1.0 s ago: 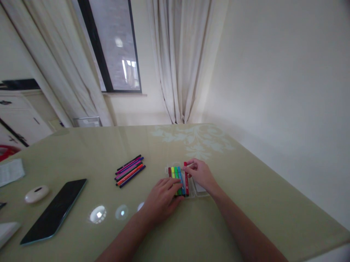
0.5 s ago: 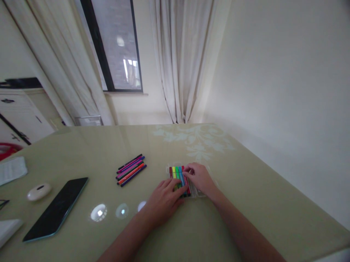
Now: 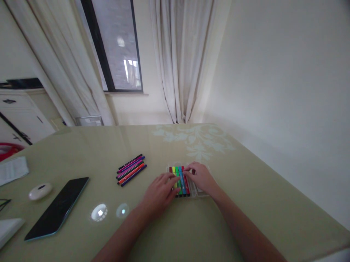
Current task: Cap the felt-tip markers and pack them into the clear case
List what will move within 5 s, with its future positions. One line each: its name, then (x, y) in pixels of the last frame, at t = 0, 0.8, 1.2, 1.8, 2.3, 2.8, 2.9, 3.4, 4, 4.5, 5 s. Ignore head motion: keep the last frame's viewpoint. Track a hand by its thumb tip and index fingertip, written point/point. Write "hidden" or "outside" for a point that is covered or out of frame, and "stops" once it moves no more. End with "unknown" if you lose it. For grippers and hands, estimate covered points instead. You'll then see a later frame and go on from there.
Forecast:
dark purple marker: (135, 175) (173, 175) (177, 171) (176, 174) (189, 180) (186, 183) (186, 183) (184, 181) stops
orange marker: (132, 174) (132, 174) (132, 174) (132, 174) (132, 174) (132, 174) (132, 174) (132, 174) (140, 171) (171, 171) (179, 173)
left hand: (176, 188)/(180, 179) (171, 172)/(172, 181) (175, 177)/(177, 174) (177, 180)/(175, 173) (183, 202)/(189, 186) (182, 200)/(189, 187) (181, 200)/(188, 188) (181, 198)/(186, 186) (137, 171)/(134, 171) (167, 171)/(171, 173) (176, 178)/(178, 175)
right hand: (184, 172)/(183, 173) (176, 170)/(174, 172) (181, 164)/(178, 162) (181, 166)/(178, 161) (187, 167)/(184, 162) (184, 174)/(181, 168) (184, 175)/(181, 168) (182, 177)/(180, 170) (189, 163)/(187, 162) (177, 168)/(175, 169) (181, 165)/(178, 167)

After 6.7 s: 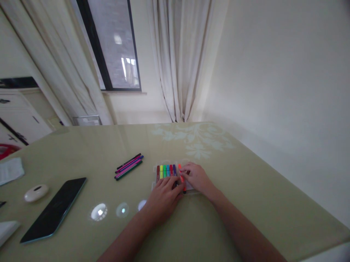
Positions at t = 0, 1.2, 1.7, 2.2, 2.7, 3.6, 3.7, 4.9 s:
dark green marker: (129, 171) (172, 170) (173, 174) (176, 169) (190, 171) (184, 179) stops
pink marker: (128, 169) (128, 169) (128, 169) (128, 169) (128, 169) (128, 169) (128, 169) (173, 171)
left hand: (181, 194)/(186, 186) (168, 171)/(170, 174) (175, 179)/(174, 172) (172, 175)/(173, 170) (183, 198)/(187, 183) (181, 196)/(189, 187) (180, 192)/(186, 182) (171, 175)/(173, 171)
right hand: (181, 172)/(177, 173) (175, 168)/(172, 171) (180, 163)/(176, 164) (184, 161)/(181, 156) (189, 159)/(187, 156) (182, 173)/(181, 173) (183, 171)/(181, 172) (178, 164)/(175, 167)

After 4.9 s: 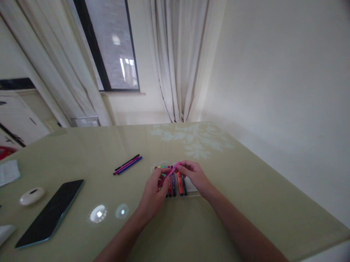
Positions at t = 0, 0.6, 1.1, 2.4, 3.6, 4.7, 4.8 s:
pink marker: (172, 172) (171, 177) (191, 175) (185, 180) (181, 181) stops
dark blue marker: (130, 166) (130, 166) (130, 166) (130, 166) (175, 172) (184, 181) (184, 181)
left hand: (170, 176)/(172, 172) (172, 180)/(172, 171) (181, 199)/(186, 185) (162, 175)/(164, 171) (173, 182)/(172, 176) (179, 197)/(186, 185) (180, 197)/(187, 185)
right hand: (176, 165)/(174, 168) (177, 165)/(174, 166) (190, 162)/(185, 158) (183, 168)/(181, 168) (180, 162)/(176, 163) (186, 176)/(185, 177) (185, 175)/(185, 177)

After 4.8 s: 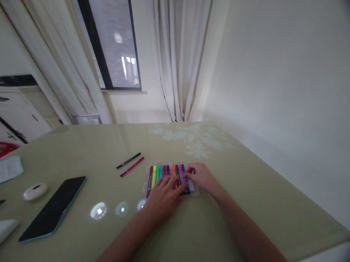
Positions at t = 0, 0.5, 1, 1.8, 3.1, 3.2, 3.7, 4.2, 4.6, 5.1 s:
magenta marker: (132, 167) (134, 166) (179, 170) (187, 178) stops
black marker: (129, 160) (129, 160) (129, 160) (129, 160) (180, 167) (183, 167) (190, 178) stops
left hand: (180, 196)/(187, 184) (130, 169)/(127, 169) (176, 179)/(176, 178) (179, 194)/(188, 183) (173, 176)/(174, 175) (177, 181)/(178, 176) (180, 195)/(188, 184) (176, 196)/(191, 185) (178, 196)/(191, 185) (182, 197)/(192, 183)
right hand: (186, 175)/(186, 176) (186, 166)/(185, 168) (181, 162)/(179, 168) (187, 173)/(186, 172) (181, 161)/(178, 162) (185, 159)/(181, 158) (187, 174)/(186, 169) (189, 177)/(187, 171) (189, 175)/(187, 169) (189, 170)/(186, 168)

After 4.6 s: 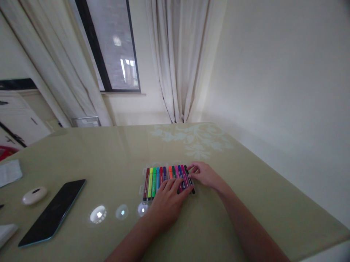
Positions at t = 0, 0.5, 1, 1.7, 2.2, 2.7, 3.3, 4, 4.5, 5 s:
clear plastic marker case: (168, 181) (168, 181) (168, 179) (168, 178) (167, 180) (169, 175) (167, 168) (169, 175) stops
left hand: (178, 197)/(192, 186) (183, 199)/(192, 184) (185, 193)/(192, 185) (160, 175)/(166, 171) unknown
right hand: (189, 176)/(186, 170) (189, 171)/(186, 169) (188, 166)/(184, 167) (196, 159)/(202, 167) (191, 157)/(192, 169) (191, 159)/(187, 165) (179, 172)/(177, 158) (181, 165)/(178, 159) (182, 166)/(179, 160) (177, 178)/(165, 168)

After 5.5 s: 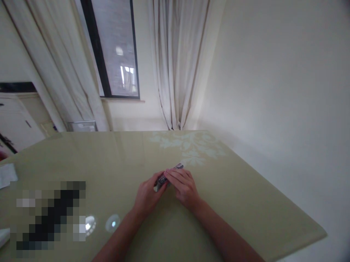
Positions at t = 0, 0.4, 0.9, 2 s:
clear plastic marker case: (168, 179) (167, 179) (167, 177) (208, 167)
left hand: (166, 182)/(166, 172) (167, 183)/(165, 178) (166, 181)/(165, 177) (168, 186)/(171, 181)
right hand: (174, 182)/(164, 172) (179, 175)/(176, 162) (179, 174)/(176, 163) (212, 159)/(209, 165)

